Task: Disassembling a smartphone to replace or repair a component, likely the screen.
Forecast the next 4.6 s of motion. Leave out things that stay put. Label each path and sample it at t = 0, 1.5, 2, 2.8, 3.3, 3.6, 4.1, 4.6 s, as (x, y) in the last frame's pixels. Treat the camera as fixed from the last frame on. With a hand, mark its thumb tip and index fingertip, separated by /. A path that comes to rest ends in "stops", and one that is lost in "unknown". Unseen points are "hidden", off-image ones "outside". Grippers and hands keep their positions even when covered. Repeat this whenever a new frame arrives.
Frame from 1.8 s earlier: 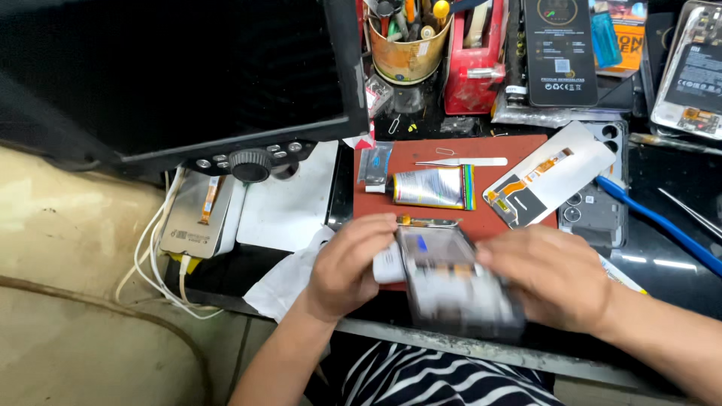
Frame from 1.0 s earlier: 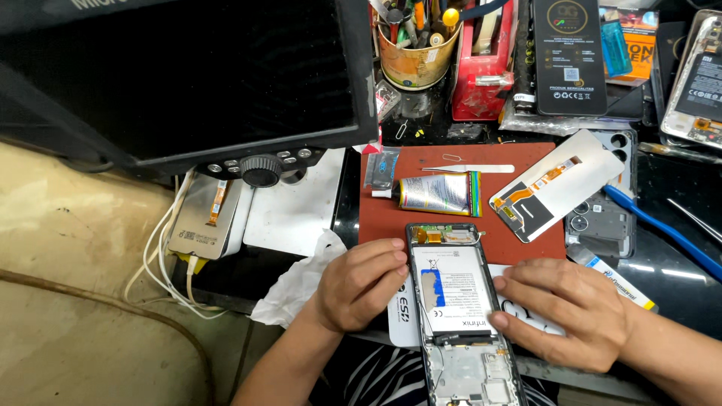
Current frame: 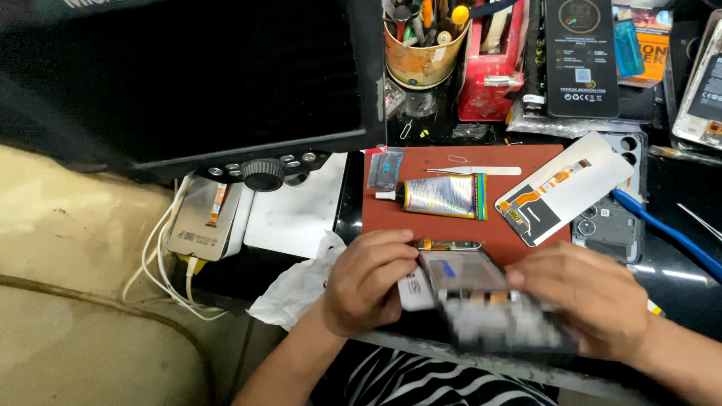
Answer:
opened Infinix smartphone with loose screen: (479, 293) (455, 209) (472, 210) (482, 247) (474, 278) (458, 287) (460, 286) (473, 271)
white anti-static privacy card: (434, 285) (496, 227) (503, 237) (511, 263) (491, 288) (487, 300) (483, 304) (501, 286)
left hand: (408, 277)/(412, 263) (403, 241)/(401, 242) (419, 236)/(393, 195) (478, 280)/(469, 254) (517, 334)/(451, 304) (511, 327)/(427, 319) (498, 325)/(429, 315) (505, 310)/(450, 297)
right hand: (537, 317)/(515, 279) (492, 232)/(494, 223) (499, 244)/(501, 240) (511, 266)/(507, 255) (511, 304)/(510, 284) (512, 321)/(500, 289) (516, 313)/(496, 285) (517, 295)/(504, 279)

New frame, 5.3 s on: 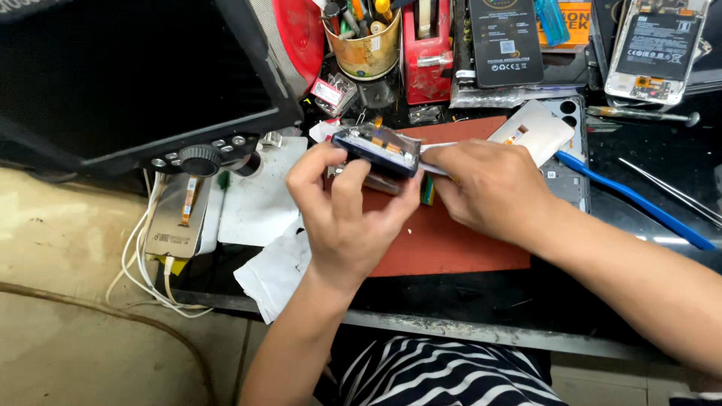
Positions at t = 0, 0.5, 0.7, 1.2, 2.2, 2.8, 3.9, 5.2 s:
opened Infinix smartphone with loose screen: (379, 151) (379, 132) (382, 130) (394, 123) (412, 128) (410, 129) (422, 102) (430, 94)
white anti-static privacy card: (426, 158) (423, 152) (429, 159) (436, 160) (447, 169) (535, 217) (499, 143) (484, 139)
left hand: (405, 167)/(364, 164) (412, 152)/(376, 144) (411, 151)/(380, 146) (423, 148)/(387, 139) (426, 175)/(402, 150) (416, 168)/(396, 157) (413, 135)/(414, 131) (430, 124)/(432, 126)
right hand: (444, 174)/(426, 154) (445, 157)/(430, 148) (441, 159)/(431, 148) (445, 156)/(437, 146) (466, 171)/(456, 166) (580, 233)/(587, 223) (512, 149)/(501, 131) (502, 146)/(489, 127)

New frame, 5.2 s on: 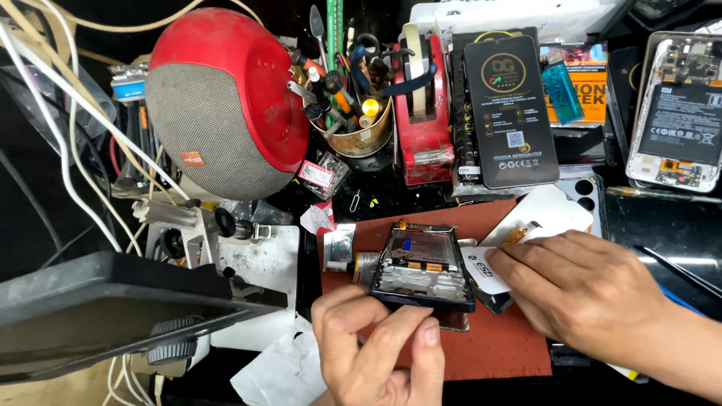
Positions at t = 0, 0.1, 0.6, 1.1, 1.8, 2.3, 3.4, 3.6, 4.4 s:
opened Infinix smartphone with loose screen: (423, 267) (423, 268) (427, 272) (426, 267) (429, 264) (428, 263) (492, 353) (506, 354) (508, 403)
white anti-static privacy card: (487, 268) (483, 266) (506, 257) (528, 248) (535, 243) (545, 243) outside outside (613, 405)
left hand: (426, 320)/(428, 308) (427, 321)/(429, 309) (432, 322)/(434, 310) (433, 320)/(435, 308) (436, 321)/(436, 305) (435, 321)/(437, 296) outside outside outside
right hand: (508, 278)/(492, 256) (504, 272)/(490, 253) (485, 264)/(471, 249) (483, 261)/(465, 238) (475, 246)/(462, 233) (477, 244)/(462, 230) outside/(551, 396) outside (607, 390)/(590, 379)

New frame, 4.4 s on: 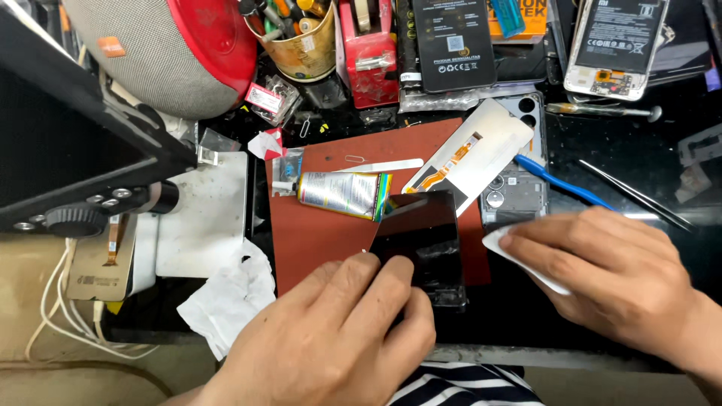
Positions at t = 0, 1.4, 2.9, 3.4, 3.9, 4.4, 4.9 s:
opened Infinix smartphone with loose screen: (421, 248) (432, 224) (396, 289) (390, 288) (389, 283) (389, 283) (396, 293)
white anti-static privacy card: (528, 262) (548, 171) (509, 221) (503, 218) (504, 221) (500, 219) (498, 222)
left hand: (400, 306)/(410, 297) (439, 272)/(434, 274) (392, 336)/(402, 343) (382, 333)/(395, 336) (396, 341)/(402, 335) (399, 343)/(400, 338) (400, 351)/(396, 371)
right hand: (523, 251)/(508, 242) (487, 212)/(465, 194) (453, 269)/(432, 247) (454, 265)/(430, 245) (460, 275)/(437, 243) (459, 268)/(437, 241) (455, 273)/(432, 250)

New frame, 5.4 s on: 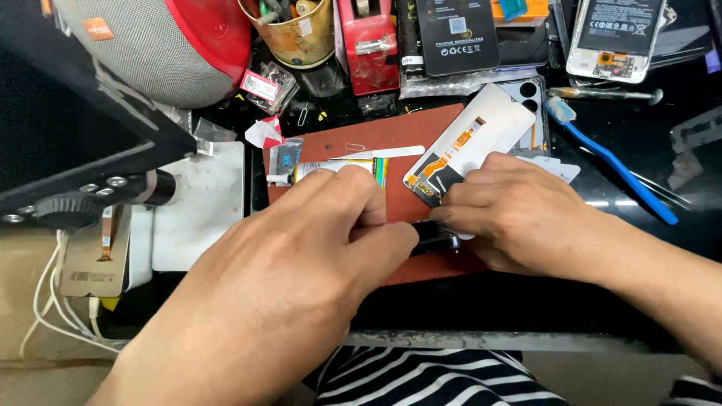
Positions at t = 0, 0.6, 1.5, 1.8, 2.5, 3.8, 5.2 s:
opened Infinix smartphone with loose screen: (426, 235) (426, 261) (415, 258) (416, 257) (415, 263) (412, 306) (369, 242)
white anti-static privacy card: (530, 183) (531, 188) (513, 189) (509, 189) (509, 189) (492, 183) (492, 183)
left hand: (359, 259)/(354, 263) (370, 282)/(418, 303) (406, 296)/(410, 316) (418, 302)/(424, 308) (403, 300)/(417, 311) (370, 318)/(399, 278) (374, 259)/(361, 224)
right hand: (462, 230)/(433, 222) (459, 236)/(442, 230) (458, 242)/(439, 229) (455, 245)/(438, 226) (459, 240)/(438, 225) (471, 354)/(460, 356) (412, 246)/(405, 237)

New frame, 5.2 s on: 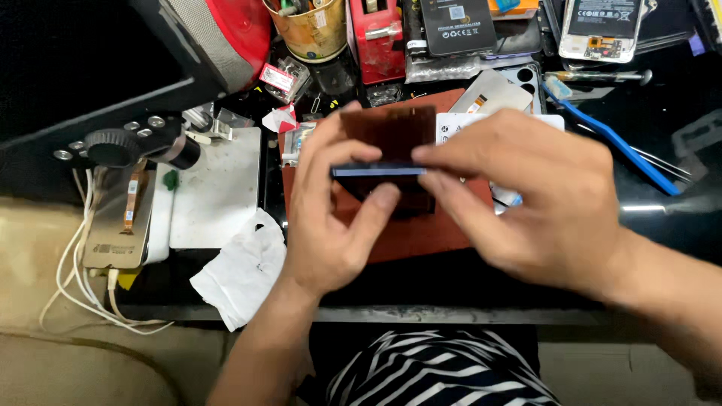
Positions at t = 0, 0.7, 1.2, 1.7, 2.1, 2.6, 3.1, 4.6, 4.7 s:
opened Infinix smartphone with loose screen: (384, 169) (378, 146) (374, 153) (399, 140) (399, 132) (415, 147) (412, 116) (362, 119) (363, 118)
left hand: (388, 189)/(376, 157) (458, 184)/(318, 116) (415, 176)/(327, 93) (446, 200)/(401, 97) (440, 192)/(395, 91) (466, 226)/(357, 82) (469, 158)/(360, 64) (370, 147)/(306, 96) (372, 150)/(306, 96)
right hand: (423, 167)/(417, 156) (403, 89)/(377, 76) (454, 123)/(457, 30) (448, 143)/(452, 2) (455, 136)/outside (509, 159)/outside (487, 111)/outside (459, 173)/(443, 159) (456, 173)/(440, 160)

